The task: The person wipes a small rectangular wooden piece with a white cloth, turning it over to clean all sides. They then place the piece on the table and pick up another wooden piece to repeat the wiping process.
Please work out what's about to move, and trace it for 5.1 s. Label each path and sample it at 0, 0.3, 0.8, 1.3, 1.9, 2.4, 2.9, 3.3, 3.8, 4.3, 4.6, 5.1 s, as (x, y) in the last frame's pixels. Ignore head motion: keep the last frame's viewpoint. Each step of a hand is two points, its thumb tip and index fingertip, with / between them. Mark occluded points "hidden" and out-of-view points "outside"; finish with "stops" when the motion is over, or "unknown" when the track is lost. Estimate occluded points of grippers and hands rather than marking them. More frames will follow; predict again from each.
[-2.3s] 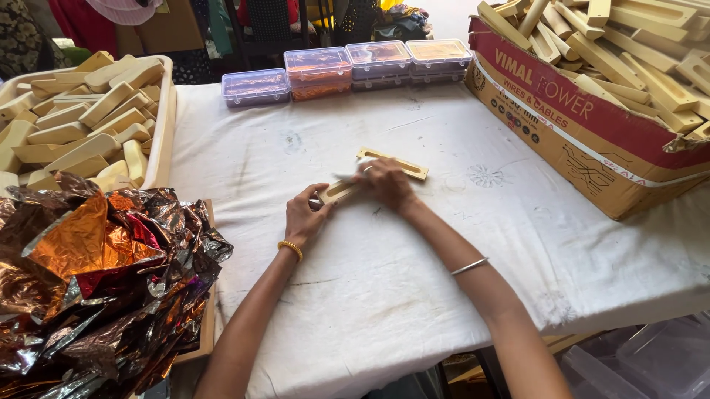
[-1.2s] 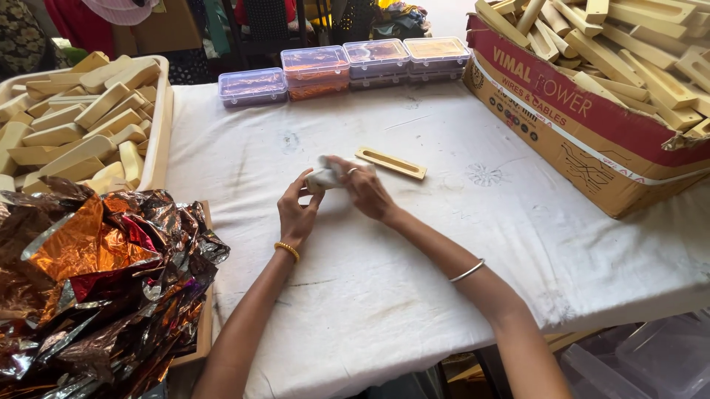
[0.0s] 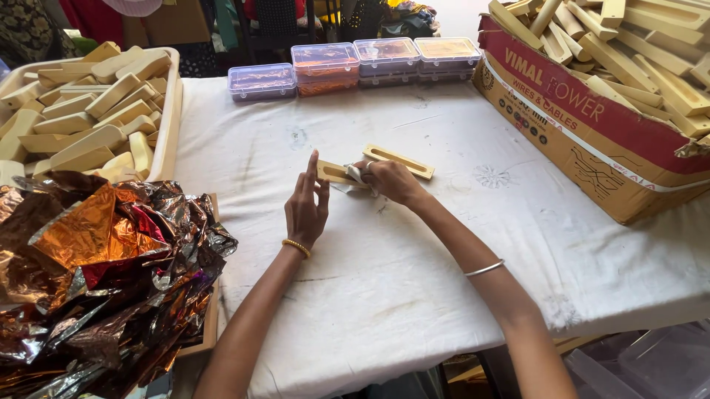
grooved rectangular wooden piece: (345, 175) (344, 176) (343, 178) (346, 180) (344, 179) (348, 180) (349, 180) (350, 180) (347, 177) (346, 181) (351, 186) (357, 188)
small white cloth: (355, 178) (326, 171) (349, 172) (368, 185) (364, 185) (353, 185) (337, 175) (358, 181) (371, 183) (355, 183) (363, 191) (376, 182)
left hand: (325, 178)/(311, 153) (334, 186)/(322, 160) (332, 185)/(319, 157) (330, 186)/(318, 158) (328, 184)/(313, 155) (336, 189)/(324, 159) (333, 190)/(325, 160) (336, 189)/(327, 158) (322, 180)/(322, 156) (334, 186)/(341, 171) (332, 186)/(340, 169) (336, 191)/(348, 172)
right hand: (362, 175)/(352, 164) (333, 176)/(324, 154) (358, 181)/(354, 172) (365, 183)/(363, 172) (360, 183)/(353, 168) (350, 176)/(343, 162) (337, 175)/(329, 156) (365, 180)/(362, 170) (373, 180)/(368, 168) (356, 177)/(349, 170) (367, 190)/(362, 181) (380, 186)/(377, 173)

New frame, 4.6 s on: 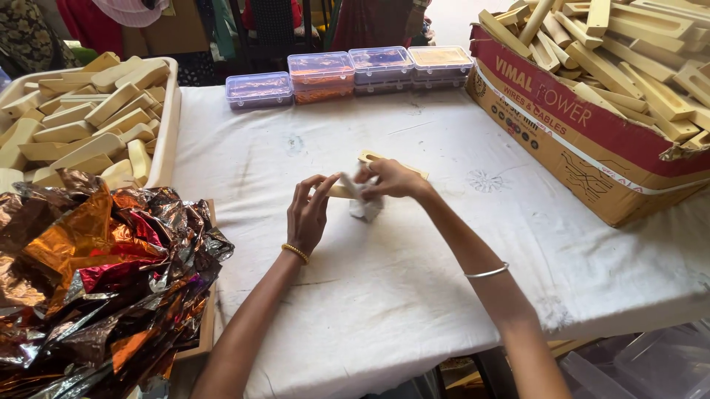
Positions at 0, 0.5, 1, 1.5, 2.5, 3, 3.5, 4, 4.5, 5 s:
grooved rectangular wooden piece: (348, 191) (354, 193) (347, 198) (347, 199) (349, 201) (350, 199) (350, 192) (339, 189) (330, 187) (340, 191)
small white cloth: (361, 196) (373, 187) (357, 193) (344, 200) (355, 184) (360, 178) (351, 185) (361, 189) (348, 177) (346, 183)
left hand: (329, 191)/(337, 175) (334, 196)/(344, 177) (333, 200)/(336, 183) (353, 213)/(362, 207) (357, 220)/(370, 205) (355, 214)/(368, 196) (332, 201)/(331, 181) (327, 200)/(334, 186) (315, 197)/(309, 186) (329, 201)/(323, 191)
right hand: (364, 195)/(359, 186) (377, 190)/(374, 178) (355, 196)/(346, 179) (361, 202)/(350, 201) (359, 193)/(358, 185) (360, 182)/(353, 182) (322, 212)/(315, 210) (334, 202)/(334, 193) (355, 181)/(356, 175) (357, 170)/(352, 165)

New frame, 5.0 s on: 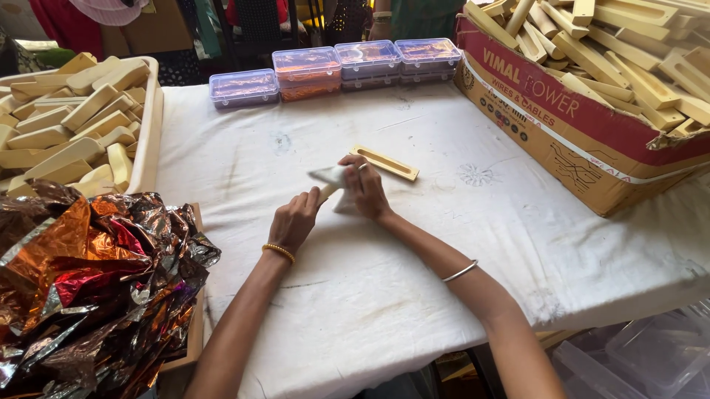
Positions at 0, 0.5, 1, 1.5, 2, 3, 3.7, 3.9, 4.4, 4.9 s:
small white cloth: (335, 182) (334, 181) (329, 177) (337, 177) (342, 179) (352, 164) (323, 181) (355, 173) (320, 187) (316, 191)
right hand: (346, 168)/(341, 163) (343, 178)/(347, 164) (333, 181)/(340, 161) (351, 165)/(347, 170) (350, 165)/(353, 180) (364, 150)/(361, 153) (331, 187)/(323, 171) (350, 174)/(351, 161) (331, 191)/(320, 178) (317, 192)/(312, 183)

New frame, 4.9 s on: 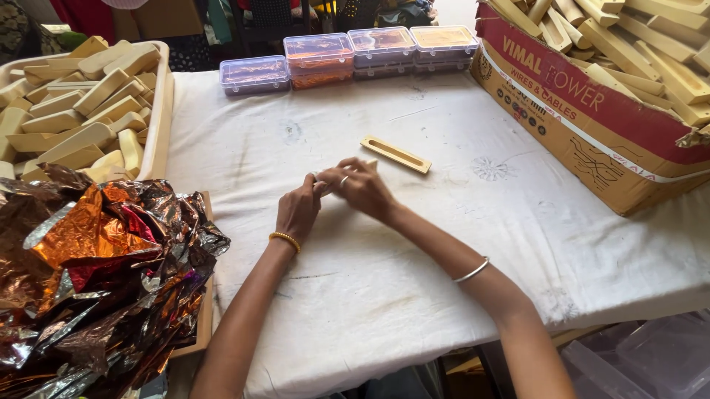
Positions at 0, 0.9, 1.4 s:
small white cloth: (325, 183) (337, 174) (343, 169)
left hand: (322, 181)/(315, 185) (322, 181)/(308, 164) (333, 189)/(316, 163)
right hand: (327, 184)/(322, 175) (323, 192)/(317, 175) (348, 172)/(344, 166)

